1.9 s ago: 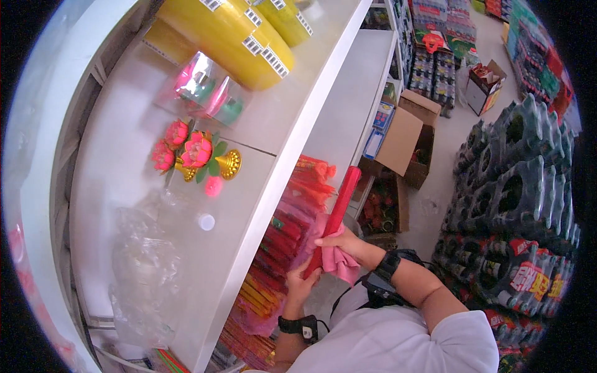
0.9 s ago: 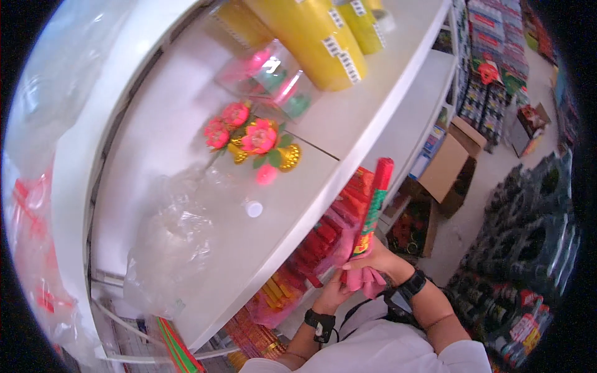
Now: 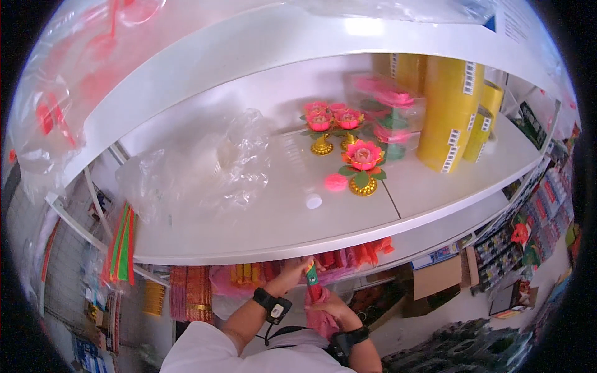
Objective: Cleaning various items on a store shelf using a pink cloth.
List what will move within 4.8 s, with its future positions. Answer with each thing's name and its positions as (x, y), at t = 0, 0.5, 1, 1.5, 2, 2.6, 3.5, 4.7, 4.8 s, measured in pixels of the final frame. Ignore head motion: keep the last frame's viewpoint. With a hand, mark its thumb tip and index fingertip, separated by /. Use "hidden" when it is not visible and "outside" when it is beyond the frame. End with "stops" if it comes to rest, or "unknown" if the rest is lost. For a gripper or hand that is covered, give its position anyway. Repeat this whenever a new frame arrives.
pink cloth: (321, 317) (353, 302) (374, 308) (374, 310) (373, 310) (374, 312) (373, 299) (377, 287) (383, 282)
long red incense pack: (313, 282) (305, 267) hidden hidden hidden hidden hidden hidden hidden
long red incense pack: hidden hidden hidden hidden hidden hidden (265, 266) (333, 289) (337, 289)
left hand: (313, 260)/(319, 262) (307, 256)/(311, 254) (305, 257)/(300, 250) (294, 262)/(288, 251) (301, 264)/(297, 248) (299, 260)/(295, 247) (254, 267)/(261, 266) (289, 292)/(295, 285) (294, 295)/(301, 287)
right hand: (309, 308)/(308, 298) (355, 291)/(355, 283) (381, 297)/(378, 294) (381, 300)/(377, 296) (380, 300)/(376, 296) (383, 302)/(379, 298) (383, 293)/(378, 284) (386, 270)/(388, 264) (395, 268)/(398, 263)

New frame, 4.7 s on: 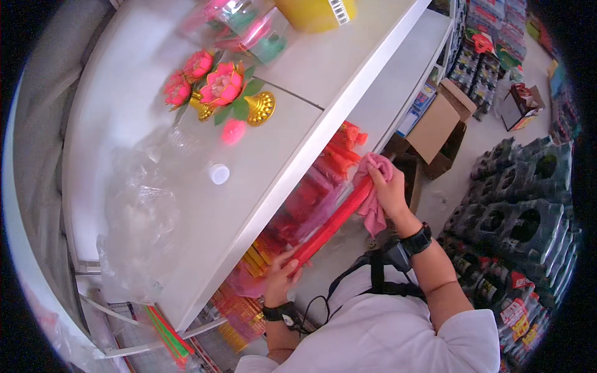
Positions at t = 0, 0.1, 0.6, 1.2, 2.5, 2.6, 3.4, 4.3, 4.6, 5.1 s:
pink cloth: (373, 191) (376, 180) (372, 201) (360, 226) (339, 241) (343, 239) (377, 197) (427, 191) stops
long red incense pack: (334, 222) (337, 220) (341, 193) (358, 196) (358, 175) (363, 176) (342, 228) (285, 229) hidden hidden
left hand: (294, 260)/(298, 245) (301, 259)/(305, 243) (317, 251)/(312, 228) (333, 252)/(328, 225) (336, 233)/(332, 222) (337, 233)/(334, 224) (313, 258)/(318, 256) (277, 224)/(273, 223) (294, 208)/(278, 204) (275, 188)/(246, 153)
right hand: (369, 167)/(367, 159) (377, 159)/(377, 149) (384, 176)/(362, 160) (349, 210)/(349, 185) (332, 218)/(334, 201) (335, 216)/(336, 201) (378, 171)/(369, 174) (436, 171)/(423, 166) (439, 170)/(426, 167) (432, 166)/(418, 168)

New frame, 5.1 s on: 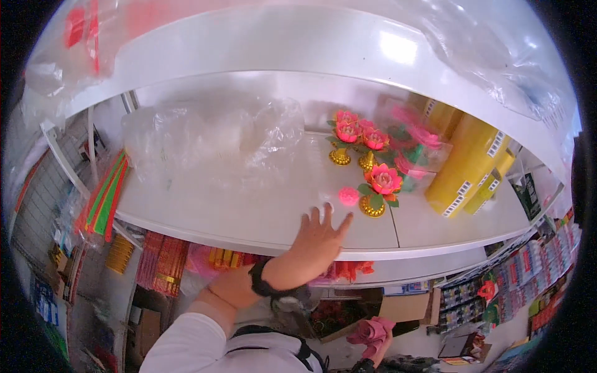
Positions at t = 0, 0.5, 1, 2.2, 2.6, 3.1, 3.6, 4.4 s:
pink cloth: (372, 334) (370, 331) (365, 326) (373, 326) (356, 327) (355, 320) (352, 304) (327, 294)
clear plastic bottle with white cap: (317, 173) (311, 167) (266, 206) (308, 296) (298, 308) (297, 274) (317, 287) (304, 280)
left hand: (337, 250)/(351, 219) (310, 218)/(315, 198) (188, 231)/(185, 210) (278, 272)/(285, 274) (280, 283)/(282, 272) (265, 255)/(275, 258) (284, 271)/(285, 276) (305, 283)/(307, 273)
right hand: (391, 324)/(381, 318) (389, 321)/(379, 316) (382, 323)/(376, 313) (399, 327)/(390, 312) (360, 327)/(351, 315) (384, 314)/(372, 302) (339, 299)/(364, 287) (308, 306)/(323, 276)

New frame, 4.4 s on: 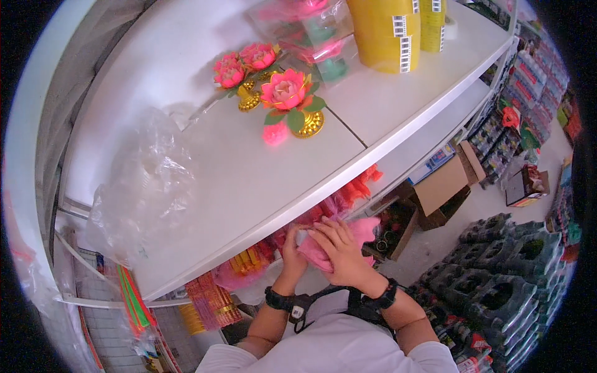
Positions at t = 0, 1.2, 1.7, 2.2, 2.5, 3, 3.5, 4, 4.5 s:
pink cloth: (336, 242) (366, 249) (350, 243) (351, 241) (361, 245) (369, 245) (382, 255) (383, 250) (382, 260)
clear plastic bottle with white cap: (310, 239) (320, 247) (322, 236) (322, 231) (325, 236) (331, 246) (330, 235) (359, 248) (353, 266)
left hand: (314, 241)/(308, 229) (328, 256)/(315, 234) (336, 256)/(319, 227) (334, 250)/(316, 228) (334, 256)/(322, 229) (337, 271)/(336, 235) (339, 255)/(327, 227) (362, 275)/(353, 238) (348, 291)/(362, 257)
right hand: (327, 265)/(317, 229) (380, 229)/(366, 225) (384, 223)/(353, 210) (361, 228)/(348, 216) (370, 238)/(356, 230) (368, 250)/(364, 241) (395, 242)/(386, 237) (400, 250)/(386, 223) (364, 278)/(375, 224)

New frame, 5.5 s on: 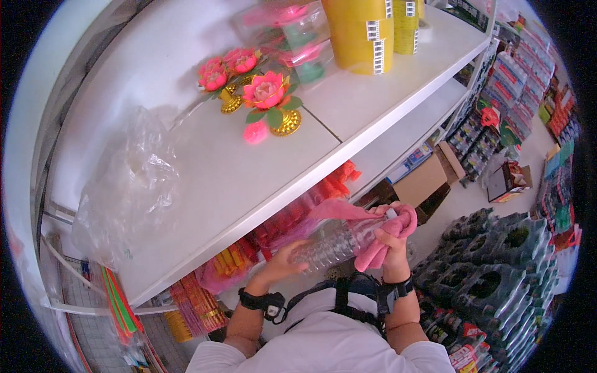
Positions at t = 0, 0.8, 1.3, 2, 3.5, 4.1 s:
pink cloth: (384, 233) (377, 240) (381, 244) (369, 239) (339, 224) (378, 207)
clear plastic bottle with white cap: (340, 245) (335, 243) (328, 252) (339, 220) (271, 201) (187, 151)
left hand: (312, 267)/(312, 240) (310, 271)/(312, 255) (288, 265)/(288, 247) (326, 264)/(315, 236) (277, 259)/(230, 230) (232, 177)/(197, 159)
right hand: (375, 233)/(388, 205) (384, 223)/(388, 202) (389, 238)/(382, 210) (409, 218)/(382, 197) (343, 232)/(331, 215) (394, 202)/(385, 187)

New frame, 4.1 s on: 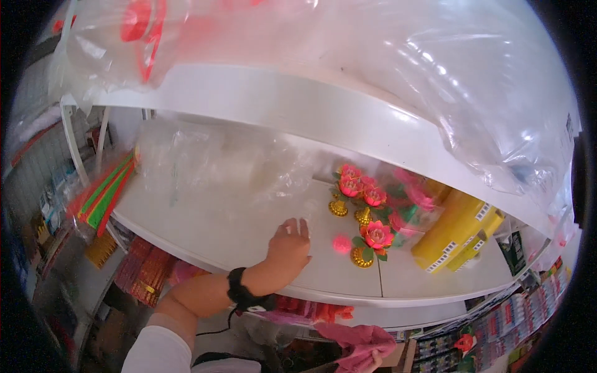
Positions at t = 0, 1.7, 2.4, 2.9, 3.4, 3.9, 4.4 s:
pink cloth: (359, 345) (233, 255) (339, 291) (406, 291) (284, 281) (239, 271) (312, 275)
clear plastic bottle with white cap: (295, 207) (313, 217) (313, 217) (313, 217) (313, 217) (313, 217) hidden
left hand: (307, 255)/(302, 224) (229, 272)/(224, 251) (358, 306)/(353, 287) (423, 301)/(425, 286) (277, 295)/(278, 280) (247, 281)/(240, 263) (325, 303)/(326, 278)
right hand: (375, 348)/(372, 337) (250, 265)/(255, 246) (368, 300)/(374, 291) (439, 290)/(438, 286) (300, 296)/(307, 286) (258, 291)/(258, 278) (343, 294)/(360, 283)

